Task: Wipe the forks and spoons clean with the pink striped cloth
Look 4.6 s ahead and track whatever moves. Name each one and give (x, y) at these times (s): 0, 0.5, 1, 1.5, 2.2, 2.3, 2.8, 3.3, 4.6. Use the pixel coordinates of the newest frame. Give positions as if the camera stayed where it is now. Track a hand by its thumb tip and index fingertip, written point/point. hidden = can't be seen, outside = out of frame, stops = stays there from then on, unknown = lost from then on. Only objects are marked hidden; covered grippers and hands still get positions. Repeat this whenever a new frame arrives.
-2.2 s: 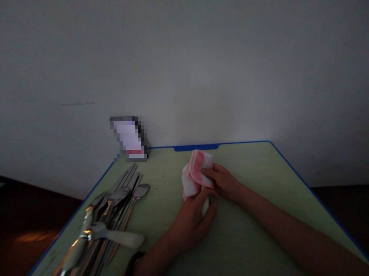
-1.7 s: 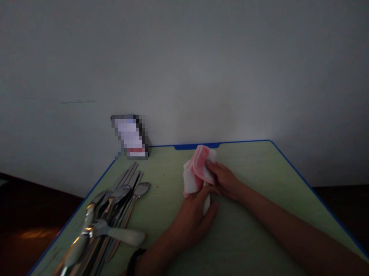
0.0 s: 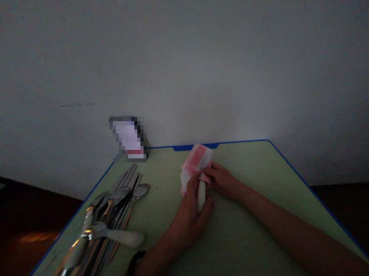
pink and white striped cloth: (196, 165) (197, 165) (197, 165) (197, 165) (201, 161) (201, 161) (202, 165) (204, 161) (205, 168)
left hand: (209, 198)/(202, 174) (208, 199)/(201, 173) (209, 199)/(203, 173) (210, 199)/(203, 172) (213, 199)/(215, 193) (212, 199)/(214, 194) (217, 206)/(219, 209) (209, 194)/(210, 194) (214, 203)/(216, 204)
right hand: (202, 171)/(200, 168) (203, 177)/(200, 170) (205, 173)/(202, 169) (202, 170)/(201, 168) (204, 166)/(201, 166) (202, 169)/(200, 167) (207, 160)/(202, 166) (211, 158)/(207, 157) (214, 157)/(211, 160)

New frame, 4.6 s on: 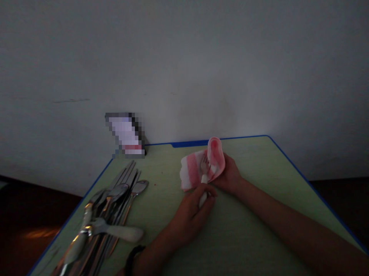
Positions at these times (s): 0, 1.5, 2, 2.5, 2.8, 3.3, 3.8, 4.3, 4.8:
pink and white striped cloth: (204, 164) (203, 167) (195, 179) (195, 174) (199, 167) (199, 167) (196, 169) (200, 166) (196, 168)
fork with white handle: (204, 180) (199, 176) (204, 197) (202, 192) (206, 184) (208, 183) (207, 184) (209, 181) (207, 185)
left hand: (212, 199)/(215, 200) (210, 195)/(212, 194) (219, 215)/(219, 218) (217, 204)/(218, 211) (218, 200)/(219, 206) (215, 206)/(219, 203) (215, 201)/(220, 207) (215, 204)/(223, 200) (214, 198)/(215, 178)
right hand: (213, 153)/(209, 156) (214, 153)/(206, 157) (200, 169)/(198, 163) (199, 170)/(195, 173) (209, 153)/(202, 168) (207, 155)/(203, 163) (204, 159)/(202, 170) (206, 154)/(203, 165) (201, 162)/(199, 165)

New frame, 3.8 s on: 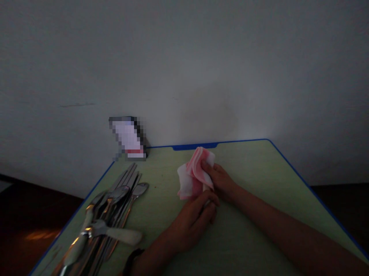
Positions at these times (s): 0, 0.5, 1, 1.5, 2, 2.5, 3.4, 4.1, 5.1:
left hand: (215, 205)/(219, 211) (214, 208)/(222, 203) (214, 201)/(214, 181) (215, 203)/(213, 182) (214, 204)/(214, 183) (214, 204)/(214, 183) (215, 208)/(216, 195) (219, 213)/(217, 214) (222, 221)/(217, 221)

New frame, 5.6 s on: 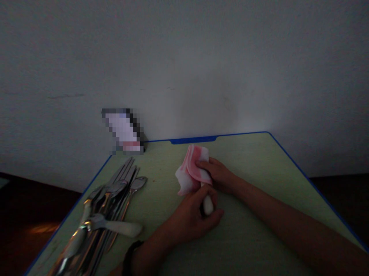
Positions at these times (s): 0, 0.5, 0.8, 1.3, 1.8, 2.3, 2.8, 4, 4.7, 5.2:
pink and white striped cloth: (193, 169) (202, 158) (201, 157) (204, 156) (201, 154) (195, 162) (196, 161) (199, 158) (200, 159) (198, 162)
fork with white handle: (205, 189) (207, 180) (198, 169) (208, 173) (204, 167) (200, 166) (207, 175) (206, 171) (208, 176) (209, 180)
left hand: (220, 213)/(213, 206) (216, 203)/(215, 205) (197, 176)/(194, 170) (213, 194)/(213, 190) (204, 181)/(206, 192) (206, 181)/(209, 192) (213, 192)/(208, 205) (210, 193)/(217, 187) (217, 203)/(216, 210) (220, 205)/(219, 212)
right hand: (196, 162)/(196, 166) (209, 148)/(207, 156) (204, 152)/(201, 156) (210, 148)/(207, 159) (208, 149)/(204, 157) (198, 162)/(196, 165) (201, 155)/(197, 160) (203, 151)/(203, 158) (206, 150)/(202, 157) (202, 155)/(199, 160)

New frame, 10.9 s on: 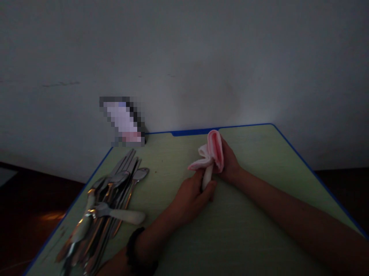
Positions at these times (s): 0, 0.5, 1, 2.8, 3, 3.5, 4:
pink and white striped cloth: (210, 152) hidden hidden hidden (204, 151) (198, 157) (198, 160)
fork with white handle: (209, 168) (212, 173) (209, 167) (213, 162) (210, 161) (205, 156) (203, 156)
left hand: (215, 183)/(214, 180) (217, 189)/(214, 180) (216, 183)/(215, 177) (215, 181)/(214, 193) (212, 177)/(212, 192) (212, 174)/(212, 195) (210, 174)/(209, 199)

